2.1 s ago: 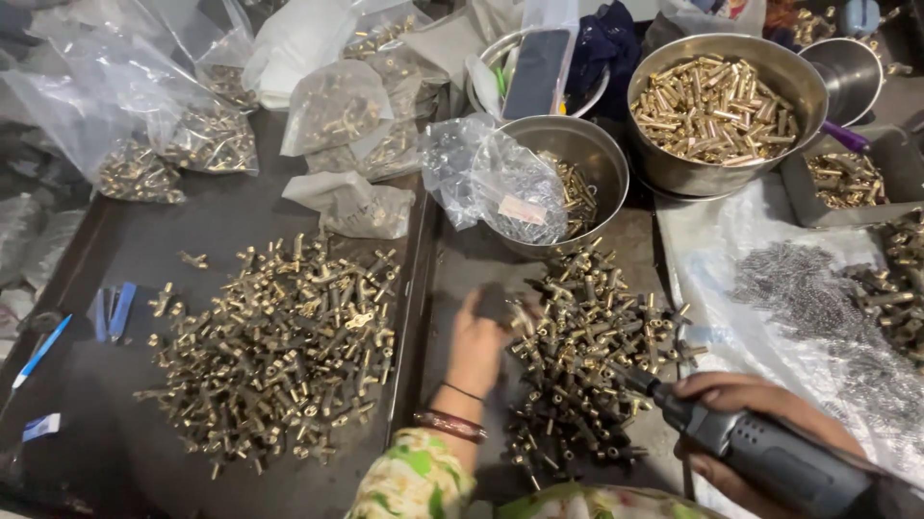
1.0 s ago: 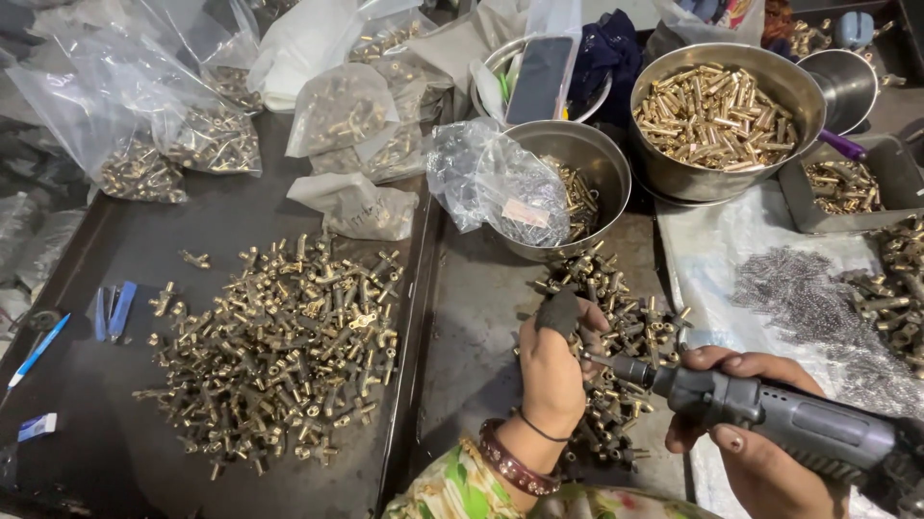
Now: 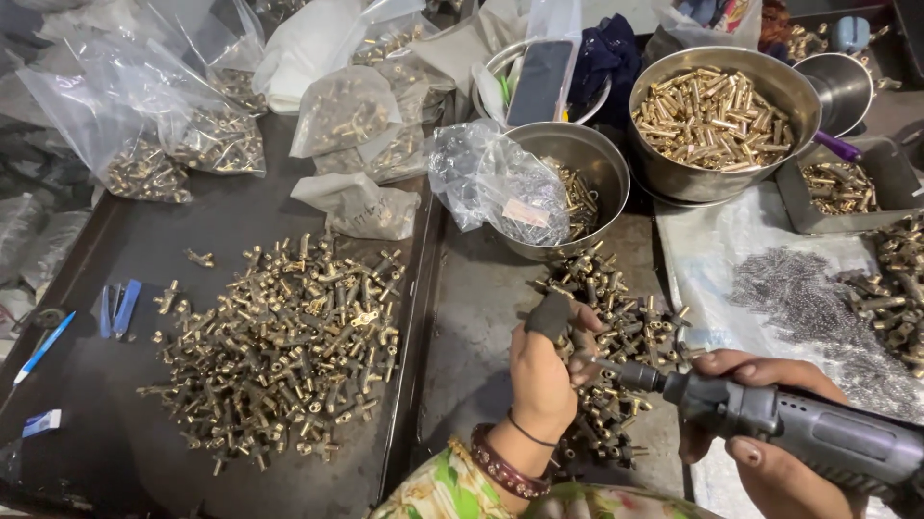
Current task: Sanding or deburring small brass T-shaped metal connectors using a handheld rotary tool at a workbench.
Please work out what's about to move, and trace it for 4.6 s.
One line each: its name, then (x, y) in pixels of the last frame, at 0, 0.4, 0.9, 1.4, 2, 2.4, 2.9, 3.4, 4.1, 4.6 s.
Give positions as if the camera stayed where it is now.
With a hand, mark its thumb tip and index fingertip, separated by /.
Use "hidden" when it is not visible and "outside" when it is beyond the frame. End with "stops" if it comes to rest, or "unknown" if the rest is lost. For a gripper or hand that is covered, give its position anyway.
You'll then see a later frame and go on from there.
black and grey rotary tool: (791, 421) (786, 428) (782, 430) (782, 428) (778, 452) (774, 415) (755, 435) (778, 434) (785, 437) (766, 445)
brass T-shaped connector: (573, 353) (581, 356) (576, 360) (589, 363) hidden hidden hidden hidden hidden hidden
brass T-shaped connector: hidden hidden hidden hidden hidden (540, 314) (569, 378) (577, 390) (595, 395) hidden
left hand: (553, 299)/(592, 327) (572, 301)/(602, 337) (563, 309)/(599, 330) (578, 333)/(602, 338) (566, 297)/(559, 280) (523, 312)/(532, 296) (568, 337)/(591, 369) (566, 339)/(604, 365) (579, 357)/(610, 364) (556, 356)/(575, 370)
right hand: (740, 445)/(748, 373) (722, 450)/(736, 385) (720, 452)/(737, 384) (717, 451)/(729, 384) (716, 449)/(729, 402) (712, 430)/(729, 375) (703, 466)/(716, 394) (751, 453)/(739, 389) (758, 454)/(745, 394) (731, 462)/(719, 401)

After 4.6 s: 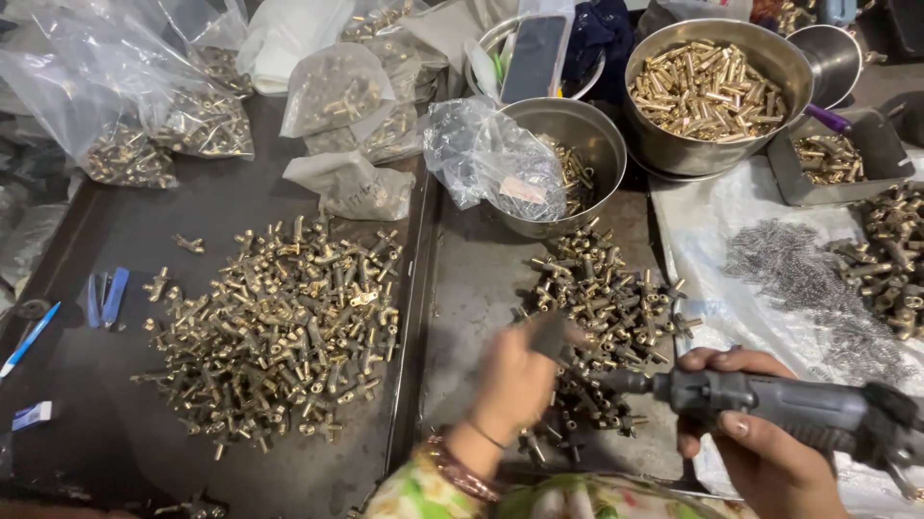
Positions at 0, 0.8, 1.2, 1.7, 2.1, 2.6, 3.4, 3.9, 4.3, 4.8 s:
black and grey rotary tool: (765, 402) (799, 398) (768, 412) (775, 481) (755, 494) (773, 443) (769, 416) (762, 425) (757, 413) (773, 433)
brass T-shaped connector: hidden (532, 275) (582, 359) (594, 382) (599, 383) hidden hidden hidden hidden hidden
brass T-shaped connector: hidden hidden hidden hidden hidden hidden hidden (509, 266) (563, 356) (582, 363)
left hand: (559, 326)/(577, 339) (512, 259)/(518, 261) (581, 320)/(604, 348) (590, 344)/(621, 367) (600, 347)/(628, 377) (527, 296)/(534, 270) (480, 281)/(485, 271) (502, 274)/(504, 259) (563, 320)/(572, 336) (570, 310)/(611, 356)
right hand: (732, 419)/(718, 363) (740, 412)/(754, 357) (716, 432)/(728, 372) (719, 489)/(728, 451) (731, 490)/(706, 463) (702, 447)/(725, 399) (715, 432)/(728, 378) (704, 438)/(719, 385) (699, 434)/(710, 379) (711, 456)/(723, 393)

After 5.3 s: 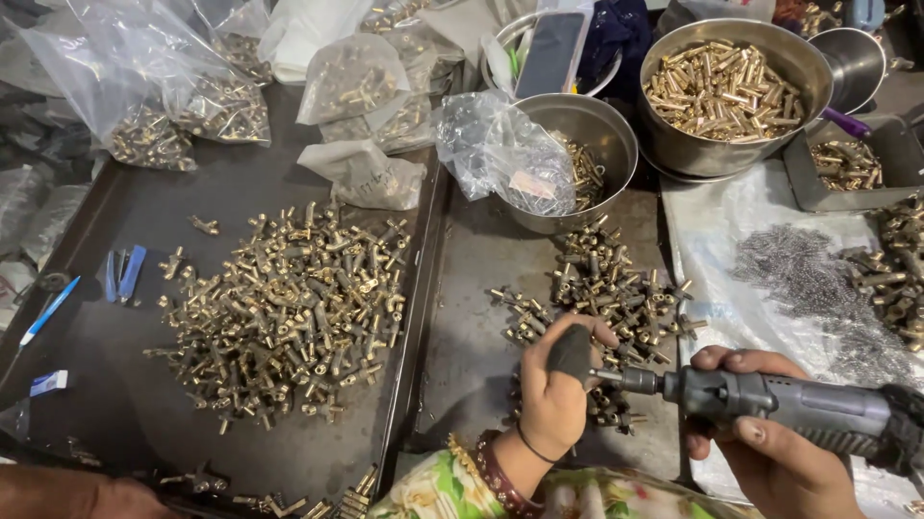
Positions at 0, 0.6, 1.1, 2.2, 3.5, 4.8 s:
black and grey rotary tool: (780, 404) (767, 420) (774, 405) (807, 439) (793, 437) (765, 421)
brass T-shaped connector: hidden hidden (571, 334) (581, 370) (589, 377) hidden
left hand: (578, 335)/(606, 343) (525, 294)/(508, 297) (574, 301)/(575, 324) (577, 336)/(594, 359) (582, 354)/(621, 351) (551, 286)/(558, 272)
right hand: (749, 427)/(739, 363) (711, 439)/(728, 383) (716, 424)/(736, 365) (745, 466)/(763, 396) (737, 463)/(737, 396) (701, 440)/(716, 386)

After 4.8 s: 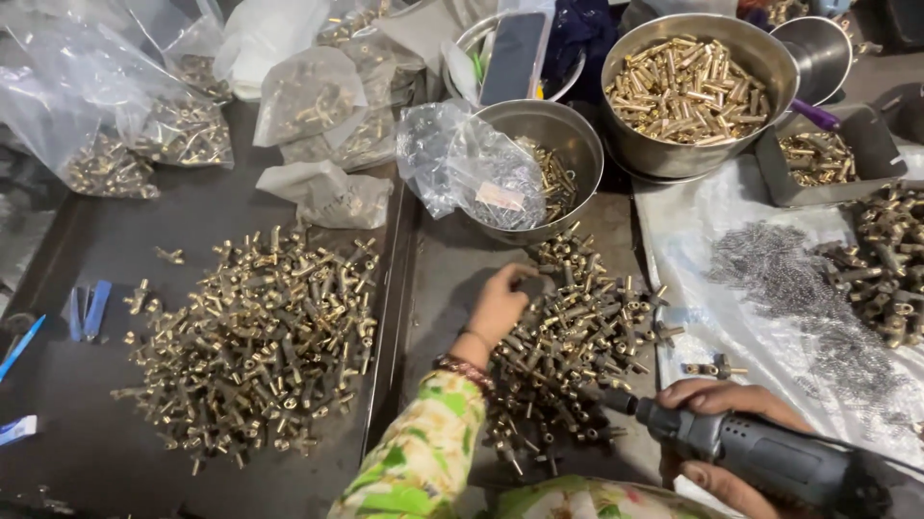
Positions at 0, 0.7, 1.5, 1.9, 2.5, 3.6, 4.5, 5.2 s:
black and grey rotary tool: (745, 444) (773, 456) outside (769, 507) (735, 495) (744, 499) (765, 422) (766, 437)
brass T-shaped connector: (537, 274) (568, 385) (565, 409) hidden hidden hidden hidden hidden
brass T-shaped connector: hidden hidden hidden hidden (537, 303) (562, 412) (580, 429) (576, 436)
left hand: (530, 296)/(537, 281) (562, 331)/(597, 380) (589, 372)/(611, 413) (396, 290)/(386, 269) (532, 319)/(533, 291) (568, 371)/(588, 406) (564, 396)/(595, 398) (558, 411)/(583, 400)
right hand: (682, 464)/(694, 408) (715, 478)/(728, 411) outside (732, 516)/(724, 473) (686, 506)/(691, 465) (687, 508)/(692, 454) (744, 433)/(711, 386) (741, 445)/(709, 396)

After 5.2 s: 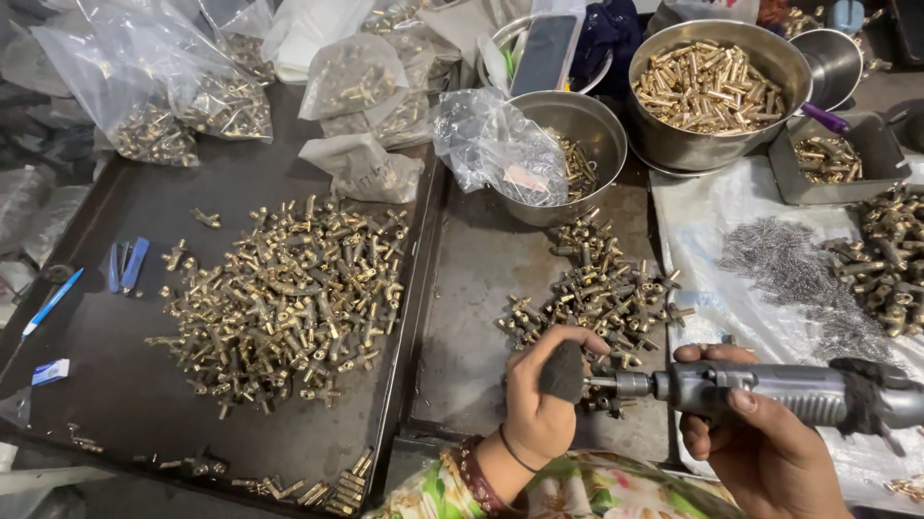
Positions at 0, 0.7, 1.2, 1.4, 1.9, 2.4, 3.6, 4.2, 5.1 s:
black and grey rotary tool: (765, 392) (772, 397) (745, 405) (731, 417) (734, 411) (742, 410) (741, 432) (727, 412) (742, 426)
brass T-shaped connector: hidden hidden hidden (512, 305) (503, 310) (565, 360) hidden hidden hidden
brass T-shaped connector: hidden hidden hidden hidden hidden hidden hidden (538, 285) (563, 357)
left hand: (573, 354)/(596, 347) (569, 354)/(597, 347) (424, 303)/(424, 269) (494, 344)/(499, 312) (502, 315)/(509, 308) (565, 323)/(585, 354) (538, 306)/(523, 304) (524, 291)/(529, 282) (553, 305)/(590, 353)
right hand: (742, 397)/(713, 358) (746, 408)/(711, 354) (709, 429)/(705, 372) (691, 442)/(690, 383) (698, 435)/(694, 379) (700, 436)/(707, 374) (685, 443)/(698, 392) (679, 434)/(687, 385) (685, 446)/(699, 386)

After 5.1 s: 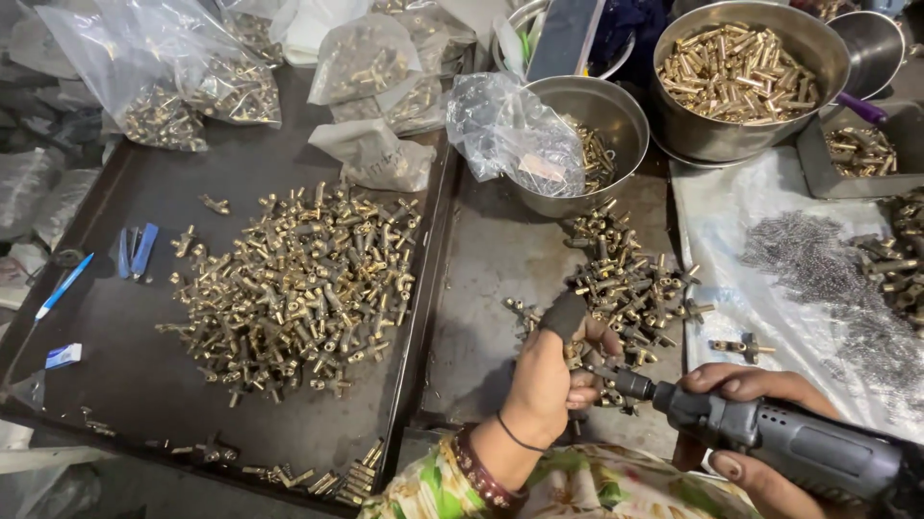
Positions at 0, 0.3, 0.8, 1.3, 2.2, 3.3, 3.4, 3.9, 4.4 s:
black and grey rotary tool: (772, 434) (779, 399) (767, 403) (787, 421) (729, 487) (737, 461) (733, 458) (733, 438) (756, 433)
brass T-shaped connector: (521, 311) (521, 311) (521, 311) (521, 311) (521, 311) (479, 281) (477, 272) (478, 294) (564, 352)
left hand: (574, 302)/(611, 353) (581, 317)/(613, 332) (580, 320)/(611, 335) (575, 310)/(610, 337) (592, 325)/(618, 349) (526, 302)/(509, 277) (520, 300)/(511, 271) (501, 323)/(511, 299) (573, 324)/(576, 333)
right hand: (709, 452)/(727, 391) (757, 419)/(746, 357) (730, 427)/(725, 366) (748, 453)/(744, 379) (726, 484)/(710, 470) (688, 464)/(698, 426) (690, 463)/(695, 424) (677, 442)/(690, 402) (700, 446)/(709, 392)

